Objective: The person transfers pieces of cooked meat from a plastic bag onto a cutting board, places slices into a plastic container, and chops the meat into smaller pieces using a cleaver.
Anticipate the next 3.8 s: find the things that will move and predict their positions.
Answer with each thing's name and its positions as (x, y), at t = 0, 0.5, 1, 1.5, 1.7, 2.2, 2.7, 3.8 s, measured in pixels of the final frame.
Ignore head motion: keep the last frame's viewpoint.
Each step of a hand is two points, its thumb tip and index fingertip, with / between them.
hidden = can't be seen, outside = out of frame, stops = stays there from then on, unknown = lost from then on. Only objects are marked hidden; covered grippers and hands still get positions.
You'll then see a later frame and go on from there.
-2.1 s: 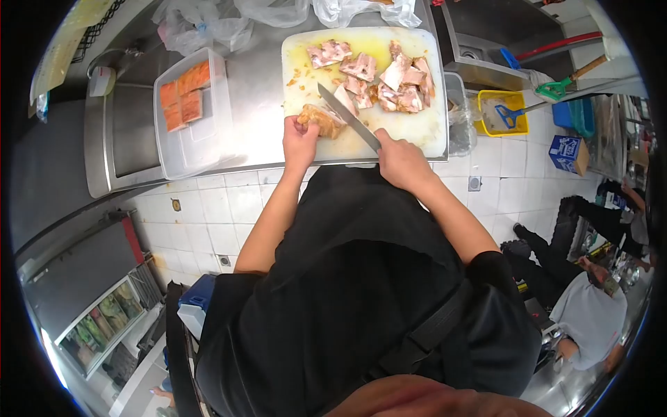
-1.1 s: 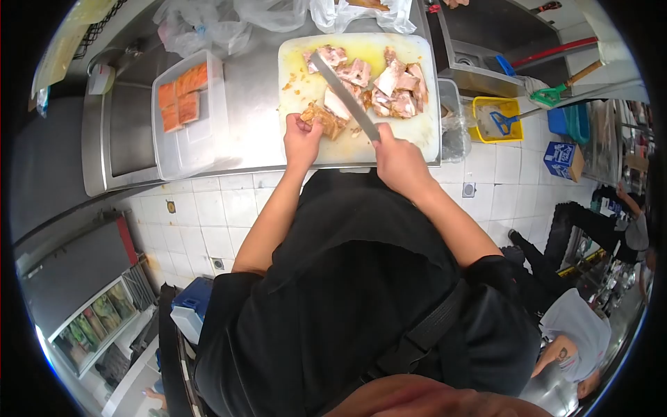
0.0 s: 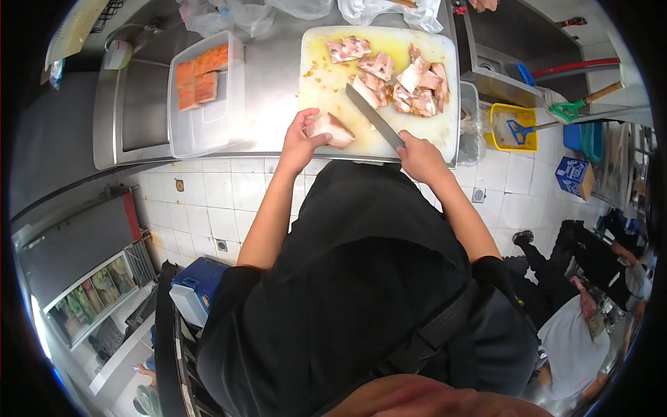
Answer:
steel cleaver: (377, 120) (376, 120) (377, 119) (374, 117) (372, 115) (356, 124) (334, 103) (382, 86)
pork belly block with orange skin: (332, 130) (336, 119) (325, 110) (343, 114) (341, 121) (341, 119) (341, 120) hidden
left hand: (329, 136)/(318, 113) (336, 138)/(323, 107) (335, 118)/(308, 103) (334, 124)/(336, 98) (340, 137)/(329, 117) (348, 127)/(330, 118) (344, 129)/(329, 119) unknown
right hand: (401, 151)/(402, 142) (400, 152)/(403, 145) (401, 151)/(402, 143) (400, 147)/(399, 139) (399, 146)/(397, 137) (394, 160)/(392, 148) (370, 132)/(370, 125) (400, 119)/(402, 107)

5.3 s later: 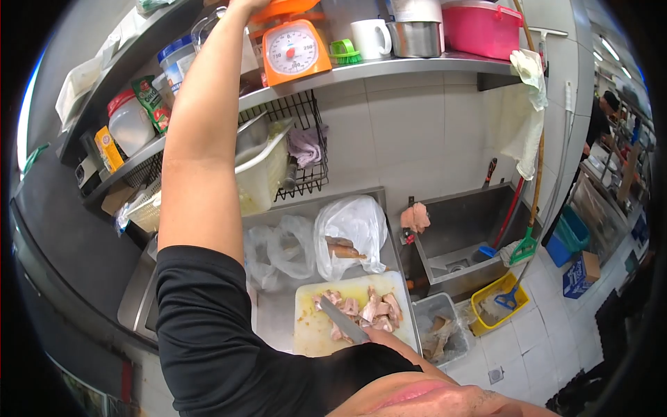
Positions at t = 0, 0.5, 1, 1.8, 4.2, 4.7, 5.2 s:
steel cleaver: (346, 323) (343, 323) (327, 334) (320, 346) hidden hidden (342, 312)
pork belly block with orange skin: hidden (249, 268) (306, 347) (313, 347) hidden hidden hidden
left hand: outside (249, 283)/(250, 253) (302, 355)/(308, 342) (311, 348)/(308, 342) unknown
right hand: (360, 341)/(360, 332) (362, 340)/(362, 332) (346, 350)/(348, 345) (341, 367)/(341, 362) unknown

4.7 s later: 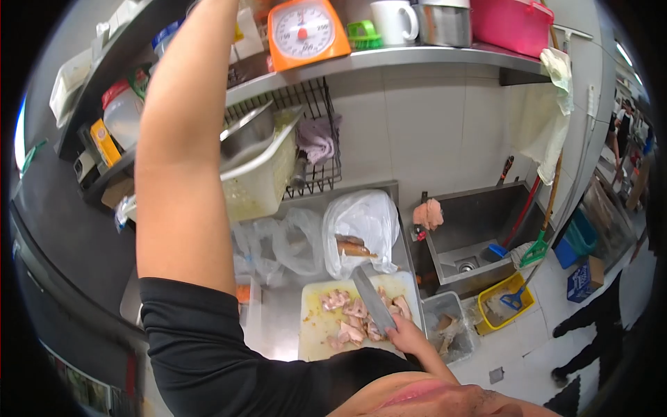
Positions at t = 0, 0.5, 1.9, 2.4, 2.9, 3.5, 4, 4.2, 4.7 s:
steel cleaver: hidden (351, 316) (375, 334) (408, 333) (427, 327) (371, 330) (388, 338) (404, 346) (427, 336)
pile of pink pork trimmings: (362, 316) (362, 316) (362, 316) (362, 316) (375, 318) (334, 306) (331, 316) stops

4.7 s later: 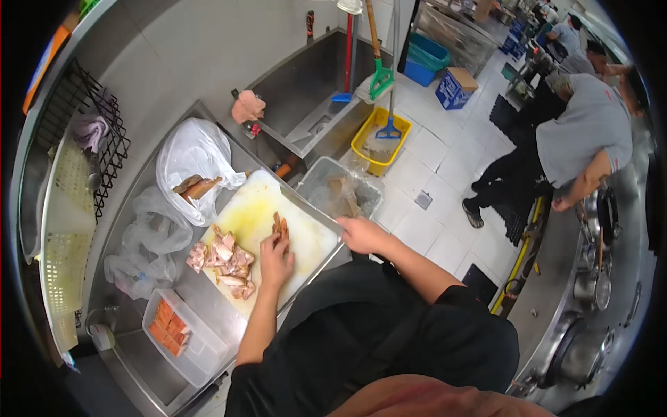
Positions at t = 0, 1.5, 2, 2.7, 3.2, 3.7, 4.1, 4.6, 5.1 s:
steel cleaver: (316, 214) (289, 224) (289, 222) (292, 226) (275, 230) (277, 235) (274, 232) (283, 238) (268, 226)
bunch of browned meat strips: (280, 229) (281, 237) (281, 232) (285, 245) stops
left hand: (288, 253)/(285, 241) (292, 251)/(277, 238) (294, 245)/(277, 232) (274, 253)/(268, 243) (279, 246)/(271, 236) stops
right hand: (346, 234)/(336, 226) (317, 239)/(314, 231) (316, 235)/(315, 229) (320, 238)/(317, 229) (308, 239)/(304, 234) (314, 250)/(311, 245) (309, 242)/(303, 234) (319, 255)/(315, 247) (298, 239)/(296, 230)

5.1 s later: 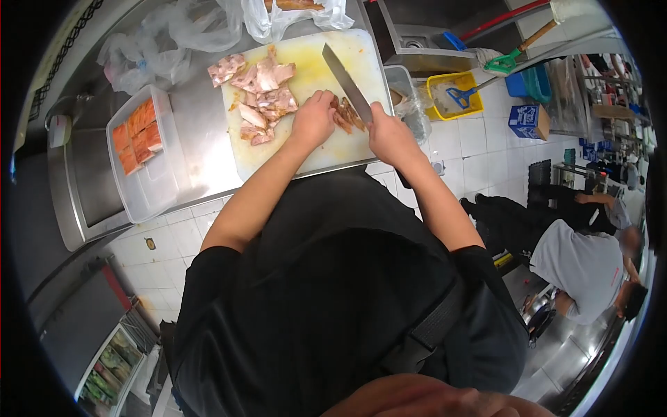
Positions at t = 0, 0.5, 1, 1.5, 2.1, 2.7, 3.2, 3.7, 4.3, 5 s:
steel cleaver: (350, 89) (345, 104) (349, 83) (345, 108) (335, 87) (343, 110) (338, 92) (339, 111) (341, 90) (370, 95)
bunch of browned meat strips: (348, 115) (341, 113) (343, 112) (341, 108) (338, 113) (344, 105) (337, 110) (343, 105) (335, 110) (335, 110)
left hand: (333, 113)/(333, 103) (332, 109)/(333, 98) (329, 109)/(329, 100) (329, 107)/(330, 99) (328, 107)/(330, 98) (329, 108)/(327, 101) (329, 108)/(328, 103) (323, 107)/(323, 103) (324, 118)/(318, 115) (264, 120)/(264, 116)
right hand: (372, 125)/(376, 115) (368, 146)/(368, 135) (367, 116)/(373, 106) (373, 148)/(370, 134) (357, 116)/(356, 106) (372, 150)/(370, 135) (357, 118)/(358, 106) (368, 146)/(367, 132) (358, 121)/(360, 108) (380, 126)/(385, 115)

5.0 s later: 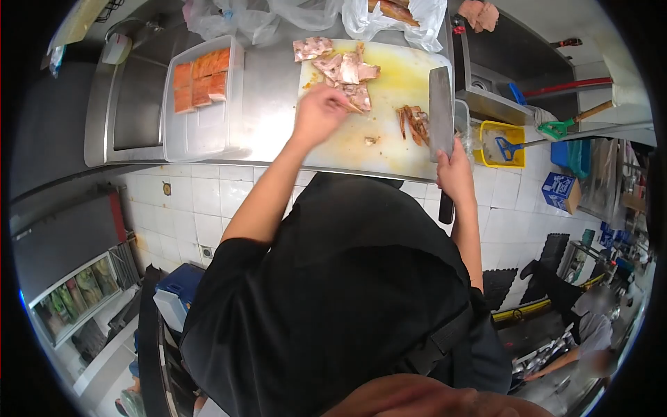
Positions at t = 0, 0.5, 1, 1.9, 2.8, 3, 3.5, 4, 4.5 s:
steel cleaver: (441, 120) (430, 127) (439, 134) (457, 144) (419, 94) (420, 96) (420, 93) stops
bunch of browned meat strips: (415, 124) (415, 124) (415, 124) (433, 133) (420, 131) stops
thin orange sliver of pork skin: (351, 105) (281, 61) hidden hidden hidden hidden hidden hidden hidden
left hand: (341, 109)/(343, 105) (281, 68)/(281, 68) (252, 21)/(252, 20) (422, 130)/(425, 122) (417, 113)/(418, 113) stops
right hand: (442, 151)/(448, 143) (431, 161)/(436, 153) (434, 172)/(440, 164) (462, 180)/(466, 170) (432, 130)/(437, 121) (432, 126)/(436, 118) (438, 126)/(440, 117) (435, 128)/(441, 121) (439, 119)/(443, 110)

